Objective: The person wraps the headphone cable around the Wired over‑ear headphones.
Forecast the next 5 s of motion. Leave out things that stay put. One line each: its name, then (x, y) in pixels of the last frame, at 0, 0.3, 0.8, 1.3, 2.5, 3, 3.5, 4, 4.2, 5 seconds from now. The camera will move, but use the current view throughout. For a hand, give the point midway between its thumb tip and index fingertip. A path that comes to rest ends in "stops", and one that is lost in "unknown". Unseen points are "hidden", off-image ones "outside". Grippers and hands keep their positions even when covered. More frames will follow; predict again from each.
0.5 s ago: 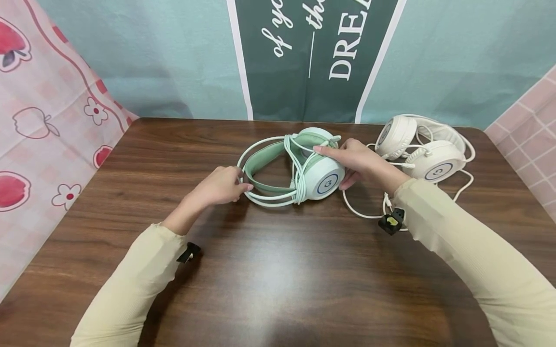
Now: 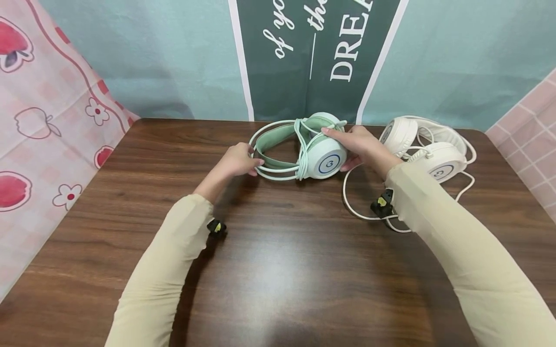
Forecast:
mint green over-ear headphones: (304, 148) (306, 141) (306, 137) stops
white over-ear headphones with cable: (427, 149) (427, 149) (427, 149) (427, 149) (427, 149) (427, 149) (429, 151) (430, 151) (429, 151) (416, 178)
left hand: (262, 156) (266, 147) (271, 145) (266, 133) (294, 151) (306, 163) (317, 174) (322, 176) stops
right hand: (336, 138) (339, 131) (343, 127) (358, 122) (450, 125) (467, 149) (457, 150) (456, 152) (457, 155) (452, 176)

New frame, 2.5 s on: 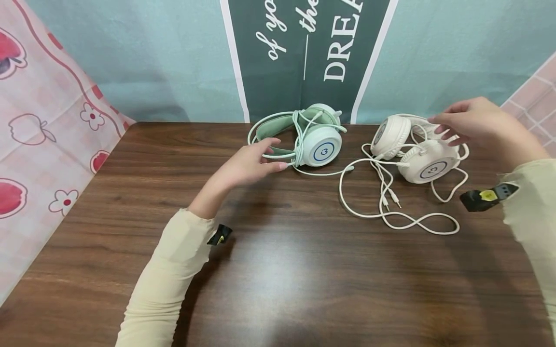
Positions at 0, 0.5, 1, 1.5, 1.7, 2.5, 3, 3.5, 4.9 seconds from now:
white over-ear headphones with cable: (419, 148) (419, 148) (419, 148) (420, 148) (419, 149) (407, 175) (389, 195) (379, 206) (312, 213)
left hand: (288, 152) (301, 163) (311, 173) (316, 176) (317, 176) (317, 173) (318, 175) (318, 176) (272, 194)
right hand: (441, 123) (458, 146) (449, 147) (448, 149) (449, 151) (444, 173) (429, 185) (415, 196) (341, 189)

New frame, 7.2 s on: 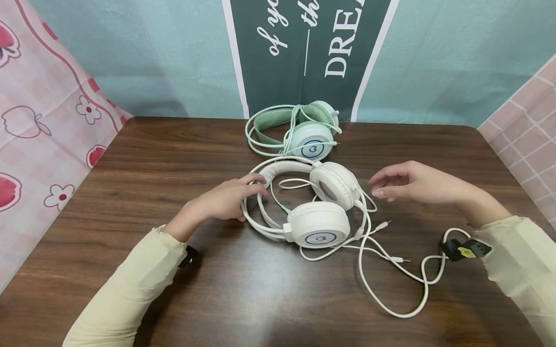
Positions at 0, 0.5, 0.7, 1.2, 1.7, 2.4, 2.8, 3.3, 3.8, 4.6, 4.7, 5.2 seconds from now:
white over-ear headphones with cable: (304, 202) (305, 203) (306, 200) (306, 202) (305, 203) (305, 203) (305, 202) (306, 201) (306, 200) (302, 193) (302, 192) (303, 175)
left hand: (257, 208) (256, 215) (256, 217) (256, 221) (252, 220) (250, 225) (248, 228) (250, 228) (252, 231) (252, 224) (252, 222) (247, 206)
right hand: (380, 191) (383, 192) (386, 192) (391, 194) (394, 195) (397, 195) (398, 194) (403, 195) (409, 201) (412, 199) (412, 199) (408, 196)

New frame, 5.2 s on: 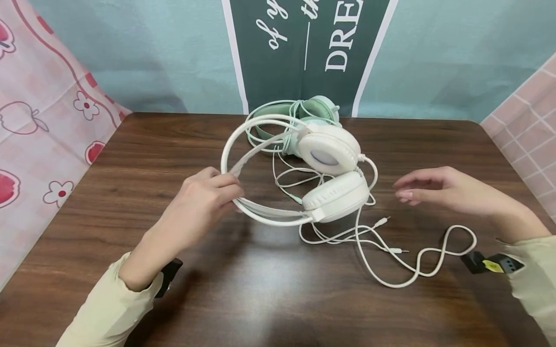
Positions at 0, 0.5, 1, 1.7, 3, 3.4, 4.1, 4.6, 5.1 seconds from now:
white over-ear headphones with cable: (302, 172) (300, 146) (285, 140) (262, 139) (258, 132) (272, 130) (288, 133) (283, 130) (266, 148)
left hand: (245, 203) (236, 186) (228, 183) (214, 179) (207, 180) (223, 179) (243, 183) (244, 182) (219, 190)
right hand: (409, 193) (372, 215) (372, 235) (399, 216) (402, 197) (376, 212) (367, 221) (375, 215) (424, 146)

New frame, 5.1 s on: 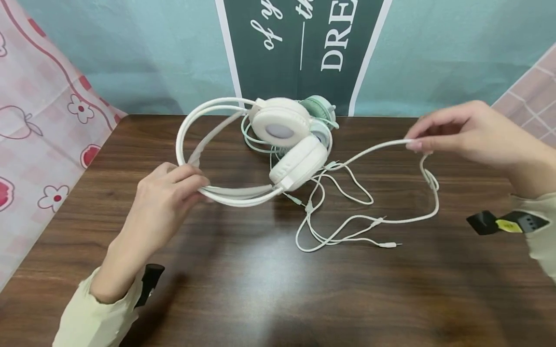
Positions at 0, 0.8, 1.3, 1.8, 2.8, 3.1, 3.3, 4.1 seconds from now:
white over-ear headphones with cable: (261, 150) (298, 183) (310, 191) (317, 191) (312, 172) (291, 150) (281, 146) (282, 135)
left hand: (214, 193) (238, 214) (249, 216) (257, 212) (246, 201) (230, 191) (223, 188) (221, 181)
right hand: (419, 146) (385, 108) (350, 126) (336, 136) (370, 141) (382, 143) (389, 146) (409, 150)

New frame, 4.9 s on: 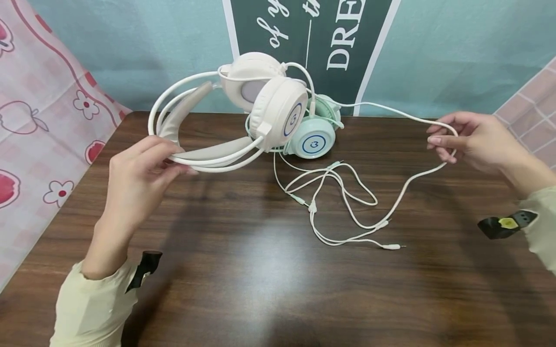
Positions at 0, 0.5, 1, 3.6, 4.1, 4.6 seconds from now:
white over-ear headphones with cable: (237, 112) (229, 105) (244, 99) hidden hidden (309, 161)
left hand: (190, 162) (189, 156) (211, 150) unknown
right hand: (440, 135) (422, 162) (386, 199) (443, 75) (434, 74) unknown

